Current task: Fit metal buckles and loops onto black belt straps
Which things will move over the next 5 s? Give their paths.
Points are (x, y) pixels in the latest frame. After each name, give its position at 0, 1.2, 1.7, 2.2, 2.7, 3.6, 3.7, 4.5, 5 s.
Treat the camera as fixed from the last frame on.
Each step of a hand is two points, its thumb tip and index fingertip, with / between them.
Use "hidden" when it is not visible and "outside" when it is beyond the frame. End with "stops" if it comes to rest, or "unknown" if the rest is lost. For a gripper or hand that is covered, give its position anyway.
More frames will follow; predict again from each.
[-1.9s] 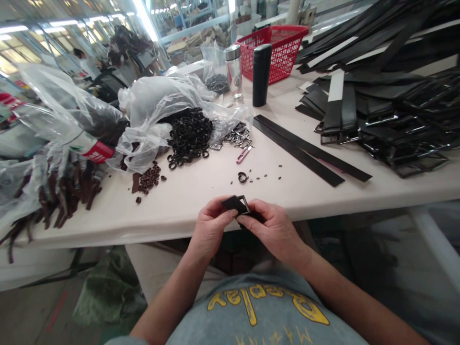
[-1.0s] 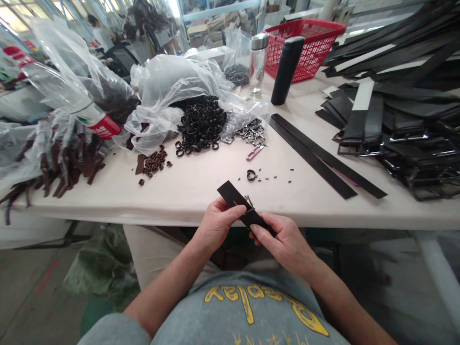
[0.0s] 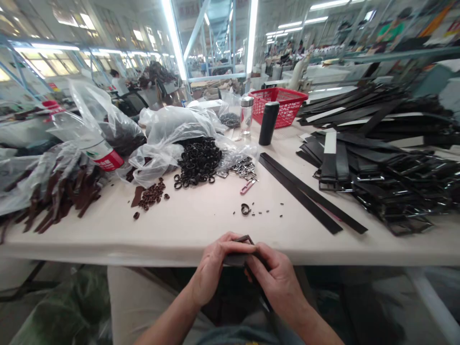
black belt strap: (253, 268) (293, 268) (283, 221) (299, 219) (294, 209) (279, 201) (278, 201) (272, 205) (267, 207)
metal belt buckle: (246, 243) (234, 265) (251, 247) (281, 261) (291, 250) (273, 248) (272, 249) hidden hidden
black keeper loop: (246, 209) (246, 209) (246, 209) (246, 209) (246, 209) (265, 224) (265, 226) (268, 237) (262, 239)
left hand: (224, 245)/(253, 252) (231, 272)/(238, 258) (254, 248)/(243, 222) (281, 266)/(260, 226) (260, 237)/(259, 229) (268, 229)/(261, 230) (269, 231)/(263, 231) (270, 242)/(273, 234) (262, 235)/(266, 234)
right hand: (247, 253)/(249, 267) (305, 267)/(324, 273) (280, 246)/(281, 252) (278, 263)/(262, 252) (291, 237)/(273, 239) (270, 233)/(263, 243) (269, 235)/(262, 244) (262, 247)/(264, 260) (259, 248)/(261, 259)

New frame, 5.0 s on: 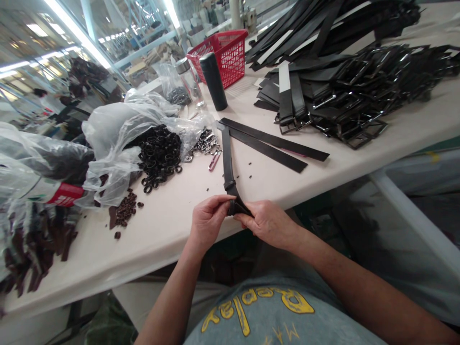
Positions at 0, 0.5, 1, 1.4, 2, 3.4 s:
black belt strap: (229, 174) (222, 183) (221, 186) (220, 188) (220, 188) (209, 183)
black keeper loop: (232, 206) (232, 208) (231, 210) (231, 216) (234, 216) (232, 206)
left hand: (230, 204)/(235, 200) (230, 204)/(232, 205) (235, 217)/(235, 204) (227, 222)/(227, 212) (231, 224)/(229, 213) (220, 196)/(228, 196)
right hand: (234, 215)/(240, 223) (234, 218)/(239, 226) (231, 220)/(233, 225) (228, 225)/(229, 228) (231, 223)/(232, 226) (232, 217)/(236, 229)

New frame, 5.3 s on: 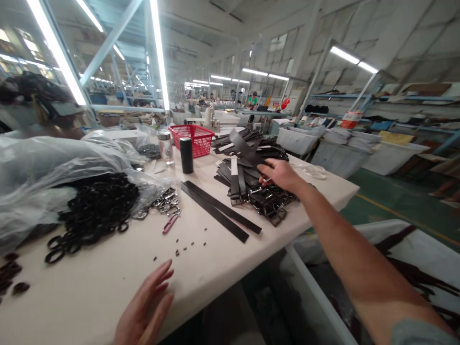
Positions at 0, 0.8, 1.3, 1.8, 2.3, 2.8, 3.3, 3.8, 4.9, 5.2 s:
black belt strap: (221, 206) (216, 202) (206, 270) (203, 319) (183, 318) (181, 324) (178, 311) (204, 272) (183, 293) (183, 295)
black keeper loop: hidden hidden hidden hidden hidden hidden hidden (37, 259) (147, 296) (150, 297)
left hand: (167, 292)/(167, 268) (166, 295)/(177, 284) (149, 270)/(167, 246) (124, 302)/(127, 279) (149, 322)/(151, 296) (151, 330)/(155, 300) outside (50, 277)/(56, 276) (144, 312)/(140, 318) (151, 313)/(143, 324)
right hand: (257, 167)/(259, 171) (215, 204)/(221, 205) (218, 277)/(222, 279) (226, 313)/(234, 310) (165, 335)/(168, 305) (168, 329)/(166, 330) (178, 308)/(177, 309) (199, 276)/(201, 275) (167, 303)/(175, 311) (170, 300)/(180, 311)

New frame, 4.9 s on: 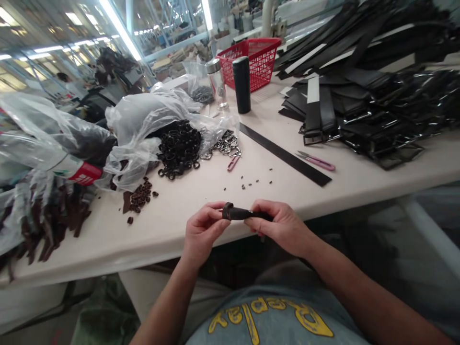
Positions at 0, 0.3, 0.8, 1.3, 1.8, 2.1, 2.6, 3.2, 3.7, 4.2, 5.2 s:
black belt strap: (257, 216) (258, 217) (256, 216) (260, 216) (256, 220) (260, 228) (259, 223) (295, 191) (290, 188) (289, 188) (286, 191)
black keeper loop: (228, 211) (230, 212) (230, 205) (236, 205) (243, 213) (240, 218) hidden hidden hidden hidden hidden
bunch of metal buckles: (226, 145) (226, 145) (226, 145) (226, 145) (226, 145) (226, 145) (226, 145) (226, 145) (229, 146) (217, 166) (214, 159)
left hand: (227, 220)/(225, 223) (233, 223)/(228, 227) (233, 211)/(225, 212) (231, 210)/(225, 215) (236, 214)/(233, 211) (235, 218)/(233, 215) (245, 216)/(243, 223) (238, 151)/(237, 142) (240, 144)/(233, 141) (225, 166)/(224, 163) (245, 145)/(246, 149)
right hand: (245, 219)/(251, 226) (246, 218)/(255, 227) (247, 215)/(254, 224) (247, 214)/(251, 222) (246, 219)/(246, 219) (253, 224)/(256, 232) (250, 221)/(256, 232) (286, 182)/(284, 190) (283, 186)/(284, 193) stops

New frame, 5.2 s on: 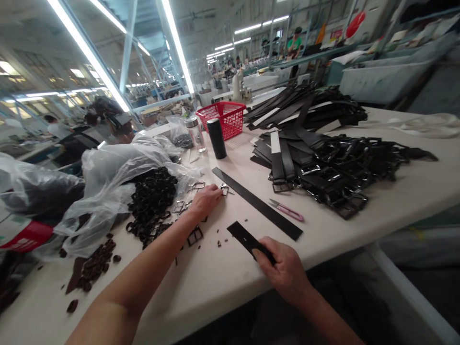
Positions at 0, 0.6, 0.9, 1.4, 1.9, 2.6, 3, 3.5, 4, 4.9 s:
black belt strap: (260, 251) (259, 252) (261, 260) (261, 262) (260, 262) (260, 258) (261, 256) (260, 256) (262, 252) (262, 287)
metal belt buckle: (224, 190) (236, 215) (236, 215) (236, 215) (236, 215) (236, 215) (236, 215) (236, 217) (233, 223) (197, 274)
pink thread snips: (287, 211) (287, 211) (291, 213) (292, 216) (280, 204) (214, 167) stops
left hand: (222, 193)/(222, 196) (233, 201)/(231, 199) (281, 213)/(287, 209) (283, 210)/(284, 210) (271, 196)/(269, 198) (210, 179)/(212, 180) (224, 212)/(223, 210) (234, 217)/(234, 216) (227, 223)/(225, 224) (190, 266)/(188, 265)
right hand: (256, 249)/(259, 256) (256, 250)/(256, 255) (257, 257)/(267, 270) (259, 259)/(263, 269) (260, 260)/(261, 267) (257, 258)/(262, 267) (256, 255)/(264, 265) (255, 255)/(264, 265) (260, 252)/(256, 257) (256, 289)/(259, 303)

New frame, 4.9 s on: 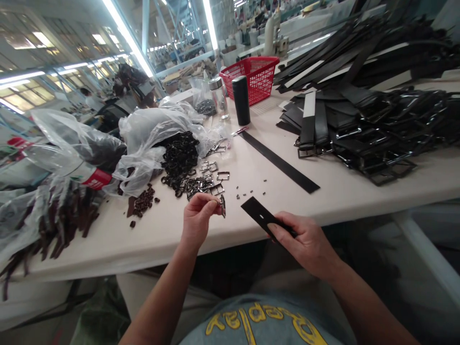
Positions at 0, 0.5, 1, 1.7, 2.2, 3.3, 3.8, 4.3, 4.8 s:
black belt strap: (275, 224) (256, 234) (254, 234) (246, 228) (245, 229) (255, 237) (267, 258) (286, 218) (252, 187)
metal belt buckle: (222, 205) (232, 216) (233, 217) (247, 228) (246, 228) (247, 228) (236, 245) (239, 260) (249, 236)
black keeper loop: hidden hidden hidden hidden hidden hidden hidden (246, 259) (251, 199)
left hand: (216, 201)/(213, 202) (224, 211)/(221, 216) (223, 216)/(221, 223) (244, 225)/(227, 200) (239, 224)/(235, 222) (250, 246)/(249, 227) (237, 246)/(232, 246) (250, 265)/(255, 270) (254, 230)/(255, 224)
right hand: (270, 224)/(270, 235) (255, 234)/(258, 245) (254, 233)/(255, 245) (250, 226)/(248, 238) (249, 229)/(247, 239) (254, 238)/(254, 244) (285, 271)/(277, 263) (267, 219)/(270, 224) (249, 235)/(245, 226)

